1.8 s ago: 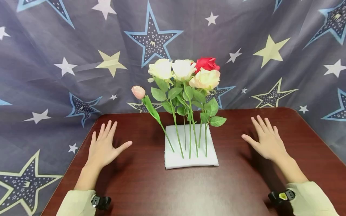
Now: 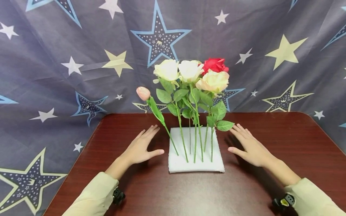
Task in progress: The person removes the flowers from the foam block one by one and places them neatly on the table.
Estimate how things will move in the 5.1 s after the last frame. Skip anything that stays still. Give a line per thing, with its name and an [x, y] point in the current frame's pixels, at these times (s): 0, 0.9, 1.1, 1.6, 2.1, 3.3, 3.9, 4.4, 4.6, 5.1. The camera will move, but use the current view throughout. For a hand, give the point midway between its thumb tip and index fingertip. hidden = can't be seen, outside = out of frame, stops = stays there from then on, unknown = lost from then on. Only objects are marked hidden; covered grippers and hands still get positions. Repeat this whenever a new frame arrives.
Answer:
white foam block: [196, 150] [196, 150] [196, 150] [196, 150] [202, 150] [224, 151] [234, 151] stops
pink tulip: [162, 121] [162, 121] [162, 121] [162, 121] [168, 121] [195, 120] [206, 120] [209, 118] stops
cream rose: [177, 107] [177, 107] [177, 107] [177, 108] [184, 108] [213, 108] [225, 107] [229, 107] stops
greenish-white rose: [196, 121] [196, 121] [196, 121] [196, 121] [203, 121] [230, 121] [241, 121] [245, 121] stops
left hand: [158, 139] [171, 149] [173, 150] [173, 152] [178, 153] unknown
right hand: [225, 138] [205, 151] [203, 152] [203, 154] [208, 155] [232, 156] [243, 156] stops

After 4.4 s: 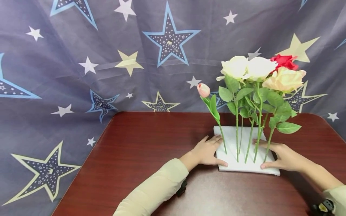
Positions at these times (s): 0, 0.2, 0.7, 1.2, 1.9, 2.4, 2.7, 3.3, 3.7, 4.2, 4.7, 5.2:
pink tulip: [217, 118] [217, 117] [218, 116] [218, 116] [218, 116] [218, 116] [218, 116] [218, 116] [218, 116] [218, 117] [214, 113] [200, 111]

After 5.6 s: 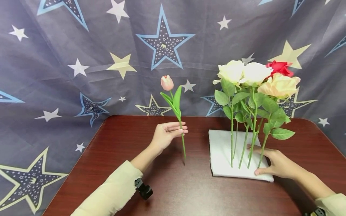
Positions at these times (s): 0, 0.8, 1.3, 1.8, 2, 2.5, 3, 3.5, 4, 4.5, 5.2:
pink tulip: [178, 116] [153, 126] [136, 130] [129, 135] [128, 138] [128, 141] [125, 141] stops
left hand: [181, 127] [152, 135] [135, 136] [126, 139] [125, 141] [124, 143] [121, 144] [120, 144] [125, 138] [153, 135] [195, 137]

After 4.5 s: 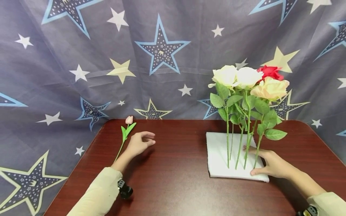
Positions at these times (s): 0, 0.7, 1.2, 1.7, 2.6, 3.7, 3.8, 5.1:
cream rose: [228, 114] [228, 114] [228, 114] [228, 114] [228, 114] [219, 110] [215, 111] [168, 122]
left hand: [151, 138] [192, 139] [216, 140] [227, 141] [226, 140] [217, 134] [214, 134] [167, 140]

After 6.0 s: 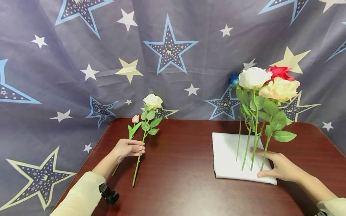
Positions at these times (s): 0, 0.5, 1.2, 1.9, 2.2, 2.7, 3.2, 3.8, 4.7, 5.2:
cream rose: [145, 134] [139, 140] [135, 147] stops
greenish-white rose: [250, 127] [250, 127] [250, 127] [250, 127] [250, 127] [250, 127] [250, 127] [250, 127] [245, 123] [243, 118]
left hand: [140, 145] [135, 150] [131, 154] [131, 152] [130, 145] [154, 134] [190, 134] [226, 136] [242, 140] [240, 137]

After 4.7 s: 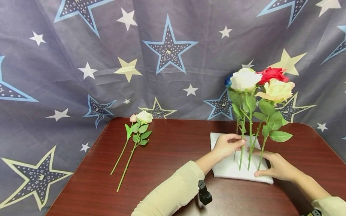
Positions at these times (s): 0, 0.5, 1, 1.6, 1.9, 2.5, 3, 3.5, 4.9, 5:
greenish-white rose: [243, 123] [241, 118] [232, 110] [211, 107] [200, 106] [185, 108] [176, 112] [168, 116] [151, 135] [150, 137]
left hand: [240, 140] [238, 137] [229, 130] [210, 125] [200, 123] [186, 125] [177, 128] [169, 131] [149, 148] [148, 149]

